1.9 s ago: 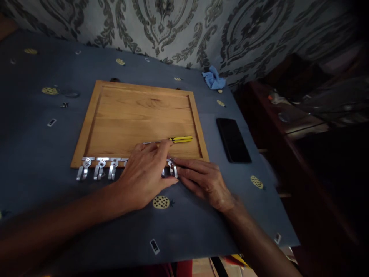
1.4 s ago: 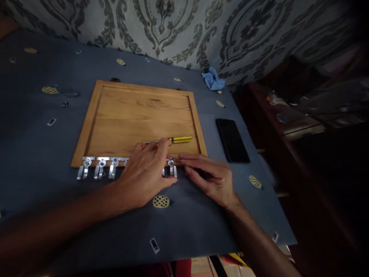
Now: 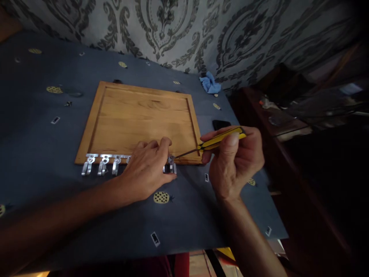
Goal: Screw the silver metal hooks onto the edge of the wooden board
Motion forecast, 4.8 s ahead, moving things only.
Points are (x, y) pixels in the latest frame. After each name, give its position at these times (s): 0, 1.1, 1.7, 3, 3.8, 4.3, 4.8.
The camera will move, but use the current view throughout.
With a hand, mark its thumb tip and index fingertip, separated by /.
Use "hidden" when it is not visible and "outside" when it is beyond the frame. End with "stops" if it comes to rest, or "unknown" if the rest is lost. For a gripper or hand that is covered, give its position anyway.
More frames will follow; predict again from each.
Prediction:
yellow and black screwdriver: (210, 144) (195, 140) (194, 141) (209, 144) (198, 145) (200, 149) (204, 148)
right hand: (231, 132)/(220, 137) (188, 139)/(193, 141) (182, 139)/(189, 141) (202, 138)/(214, 143) (194, 145)/(195, 137) (189, 149)/(197, 148) (196, 147)/(208, 148)

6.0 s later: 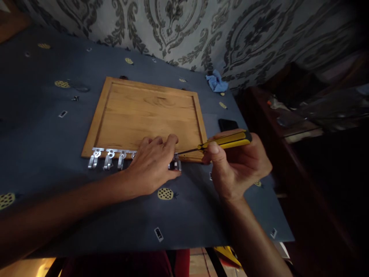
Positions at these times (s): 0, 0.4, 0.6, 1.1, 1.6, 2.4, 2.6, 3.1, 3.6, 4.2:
yellow and black screwdriver: (214, 144) (210, 143) (205, 142) (212, 143) (211, 145) (213, 144) (210, 145) (209, 145) (219, 144) (209, 144)
right hand: (208, 142)/(213, 144) (199, 142)/(207, 140) (193, 144)/(198, 134) (201, 143)/(204, 141) (193, 146)/(205, 144) (197, 144)/(214, 148) (195, 144)/(212, 150) (190, 148)/(195, 151) (203, 139)/(208, 147) (192, 143)/(198, 150)

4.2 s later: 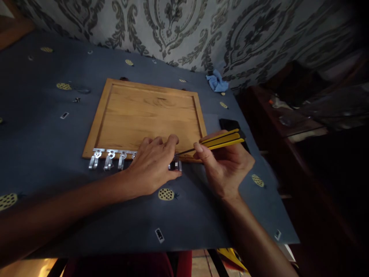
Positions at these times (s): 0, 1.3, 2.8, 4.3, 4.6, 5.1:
yellow and black screwdriver: (210, 144) (212, 145) (215, 144) (219, 141) (210, 141) (208, 139)
right hand: (192, 143)/(199, 150) (196, 139)/(201, 147) (196, 141)/(204, 150) (199, 141)/(209, 147) (192, 143)/(200, 143) (189, 143)/(197, 141)

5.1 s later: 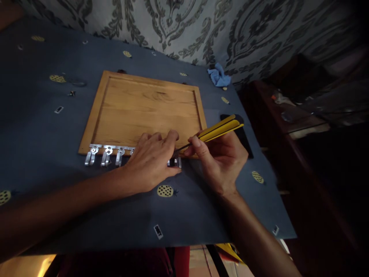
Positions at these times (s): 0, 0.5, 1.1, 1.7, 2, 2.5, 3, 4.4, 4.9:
yellow and black screwdriver: (209, 135) (209, 141) (215, 137) (209, 133) (209, 137) (235, 140) (211, 138) (194, 127) (181, 119)
right hand: (189, 139)/(197, 137) (183, 142)/(194, 146) (193, 134)/(201, 137) (191, 138)/(192, 134) (184, 142)/(194, 142) (206, 135)/(209, 148) (190, 138)/(197, 144) (195, 124)/(187, 137) (190, 160)/(177, 151)

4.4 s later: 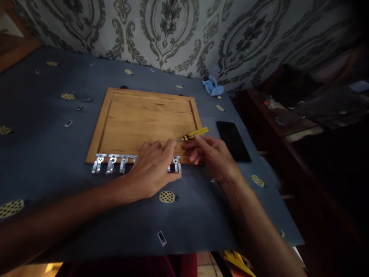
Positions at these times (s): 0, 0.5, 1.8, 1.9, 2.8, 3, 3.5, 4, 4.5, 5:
yellow and black screwdriver: (191, 135) (179, 128) (179, 128) (179, 128) (179, 126) (181, 129) (211, 138) (210, 142) (203, 145) (200, 150)
right hand: (191, 133)/(186, 145) (190, 166)/(177, 158) (191, 167)/(175, 159) (190, 166)/(175, 159) (174, 118)/(181, 108) (177, 121)/(182, 107) (212, 130)/(222, 134) (207, 139)/(220, 140) (197, 145)/(212, 142) (184, 152)/(194, 146)

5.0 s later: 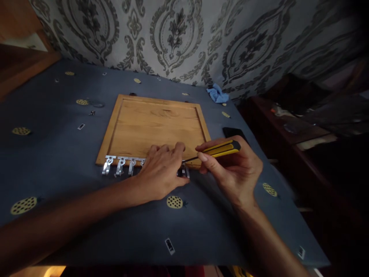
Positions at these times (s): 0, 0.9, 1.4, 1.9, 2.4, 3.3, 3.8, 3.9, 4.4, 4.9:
yellow and black screwdriver: (211, 153) (219, 150) (226, 149) (215, 150) (209, 151) (210, 151) (223, 153) (222, 154) (214, 153) (211, 151)
right hand: (194, 155)/(204, 150) (212, 147)/(216, 149) (224, 142)/(225, 146) (207, 147)/(211, 148) (200, 150)/(202, 145) (196, 153)/(205, 160) (212, 149)/(214, 154) (210, 150)/(212, 154) (204, 149)/(208, 157) (201, 152)/(201, 151)

